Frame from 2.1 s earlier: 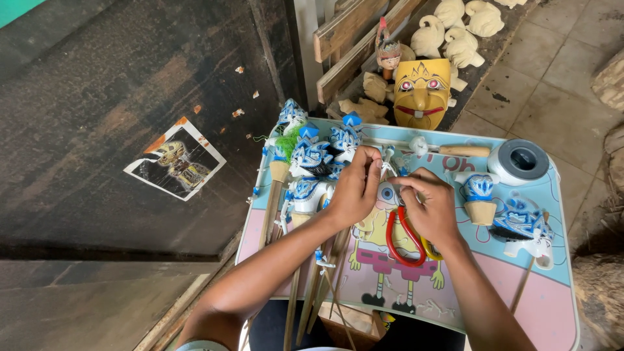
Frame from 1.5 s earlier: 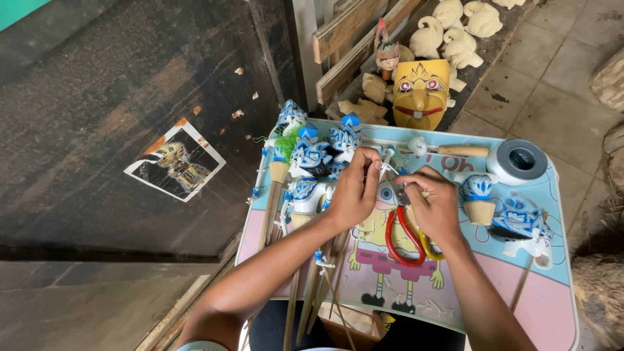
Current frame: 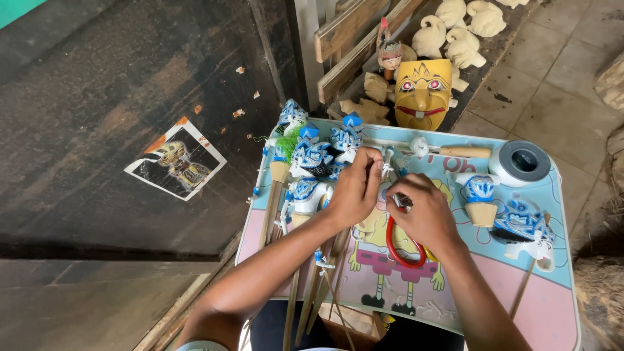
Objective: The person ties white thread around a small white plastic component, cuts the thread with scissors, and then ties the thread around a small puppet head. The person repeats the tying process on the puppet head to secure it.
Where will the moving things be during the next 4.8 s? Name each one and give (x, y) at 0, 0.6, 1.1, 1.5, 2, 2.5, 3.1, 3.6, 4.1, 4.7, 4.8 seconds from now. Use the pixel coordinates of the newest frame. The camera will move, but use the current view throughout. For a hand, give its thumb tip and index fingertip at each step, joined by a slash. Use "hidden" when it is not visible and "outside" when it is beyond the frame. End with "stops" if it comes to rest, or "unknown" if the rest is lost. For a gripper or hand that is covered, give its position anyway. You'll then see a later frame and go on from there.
small white and blue jointed puppet arm with thread: (387, 167) (395, 172) (396, 184) (396, 190) (397, 190) (399, 192) stops
left hand: (376, 164)/(381, 165) (382, 171)/(384, 171) (391, 178)/(391, 175) (391, 182)/(391, 177) (392, 185)/(392, 182) (392, 188)/(395, 185) (393, 189)/(398, 184) (394, 182)/(397, 181) (394, 181)/(396, 179) (391, 179)/(394, 175) (391, 179)/(392, 174)
right hand: (389, 197)/(388, 195) (420, 178)/(420, 164) (403, 180)/(400, 179) (402, 180)/(403, 181) (399, 178)/(402, 170) (401, 181)/(401, 176) (400, 181)/(400, 175) (403, 178)/(398, 178) stops

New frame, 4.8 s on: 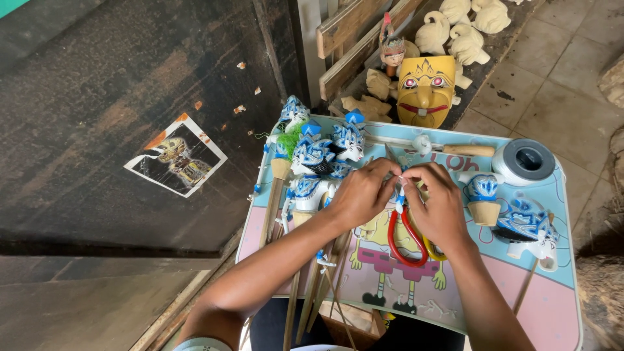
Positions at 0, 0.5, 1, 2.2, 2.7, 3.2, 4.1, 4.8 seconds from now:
right hand: (406, 180)/(403, 179) (404, 180)/(402, 179) (404, 178)/(402, 172) (407, 179)/(401, 181) (411, 178)/(407, 179) (410, 182)/(408, 181) (413, 183)/(410, 181) (416, 185)/(415, 183)

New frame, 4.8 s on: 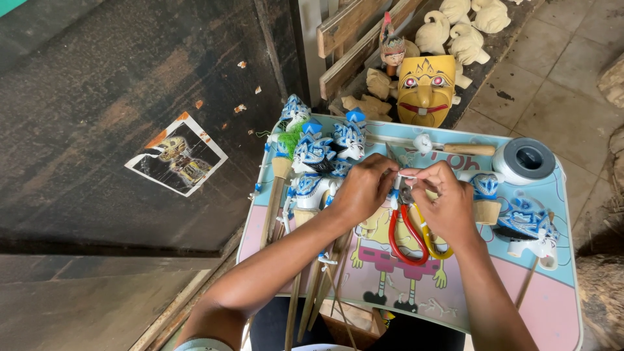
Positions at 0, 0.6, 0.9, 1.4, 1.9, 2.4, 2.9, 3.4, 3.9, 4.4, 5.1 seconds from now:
small white and blue jointed puppet arm with thread: (397, 185) (397, 185) (396, 180) (398, 174) (403, 168) (409, 174) (408, 180) (402, 181) stops
left hand: (391, 174)/(398, 170) (391, 175)/(398, 171) (390, 176)/(396, 168) (395, 180)/(392, 167) (399, 181)/(401, 164) (402, 182)/(404, 169) (404, 176)/(407, 169) (402, 183)/(408, 177) stops
right hand: (417, 184)/(417, 182) (421, 188)/(422, 187) (421, 189)/(422, 189) (423, 188)/(425, 190) (423, 186)/(424, 187) (425, 182)/(428, 185) (431, 181)/(433, 176) (411, 183)/(408, 173) (408, 186)/(407, 180) (411, 187)/(410, 183) (414, 180)/(415, 176)

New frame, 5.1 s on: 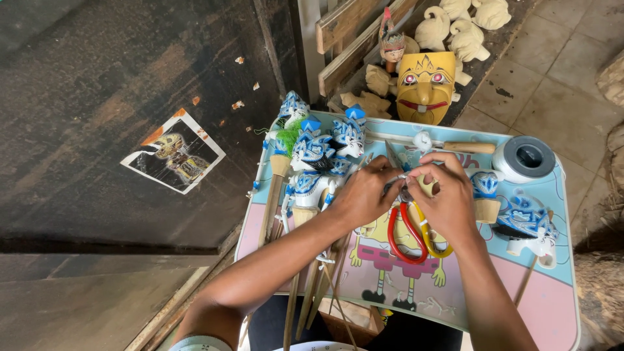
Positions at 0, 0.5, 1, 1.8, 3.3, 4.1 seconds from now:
right hand: (414, 178)/(415, 174) (410, 180)/(410, 176) (408, 188)/(406, 180) (411, 187)/(409, 181) (408, 182)/(405, 177) (403, 184)/(403, 179)

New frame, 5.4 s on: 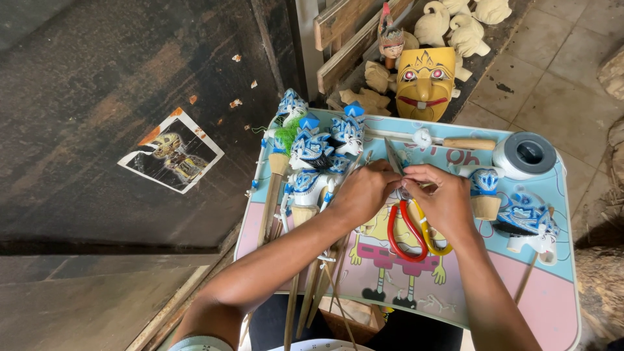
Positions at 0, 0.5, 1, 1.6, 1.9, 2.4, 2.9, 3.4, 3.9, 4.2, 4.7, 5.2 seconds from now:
small white and blue jointed puppet arm with thread: (404, 175) (402, 180) (404, 184) (404, 182) (403, 184) (400, 186) (402, 190) (413, 192) (416, 187) (415, 191) (401, 193) (403, 160)
left hand: (393, 184)/(400, 182) (395, 190)/(398, 189) (394, 191)/(396, 191) (397, 187)/(402, 183) (396, 191)/(398, 190) (392, 182)/(402, 178) (397, 179)/(405, 167) (400, 178)/(409, 169) (385, 167)/(397, 167) (401, 178)/(401, 174) (402, 175)/(410, 163) (396, 168)/(399, 164)
right hand: (403, 182)/(403, 171) (404, 183)/(402, 175) (405, 183)/(404, 176) (407, 180)/(405, 173) (407, 180)/(404, 173) (413, 177)/(407, 172) (417, 173)/(413, 167) (419, 172)/(418, 164) (425, 167)/(422, 160) (423, 166)/(423, 161) (408, 173)/(414, 170) (403, 185)/(406, 176)

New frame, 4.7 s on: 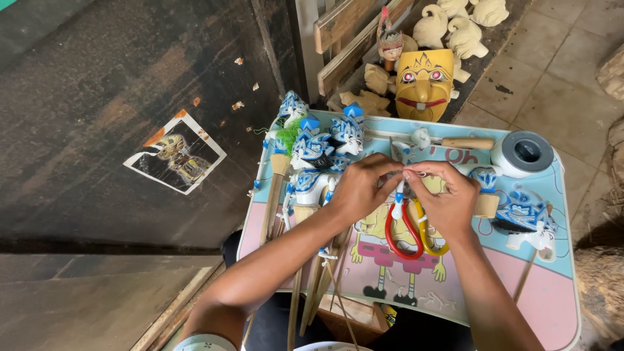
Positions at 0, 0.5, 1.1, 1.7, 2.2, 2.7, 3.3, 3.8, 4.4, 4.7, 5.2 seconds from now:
small white and blue jointed puppet arm with thread: (400, 191) (401, 159) (411, 158) (404, 154) (390, 143) (392, 135) stops
scissors with red and yellow handles: (409, 203) (405, 205) (409, 201) (411, 196) (414, 194) (417, 192) stops
left hand: (401, 173)/(409, 162) (395, 166)/(398, 162) (393, 166)/(397, 163) (386, 159)/(390, 154) stops
right hand: (406, 171)/(412, 168) (402, 184)/(404, 175) (396, 191)/(413, 181) (403, 190)/(412, 181) (406, 186)/(415, 177) (407, 182)/(416, 173) stops

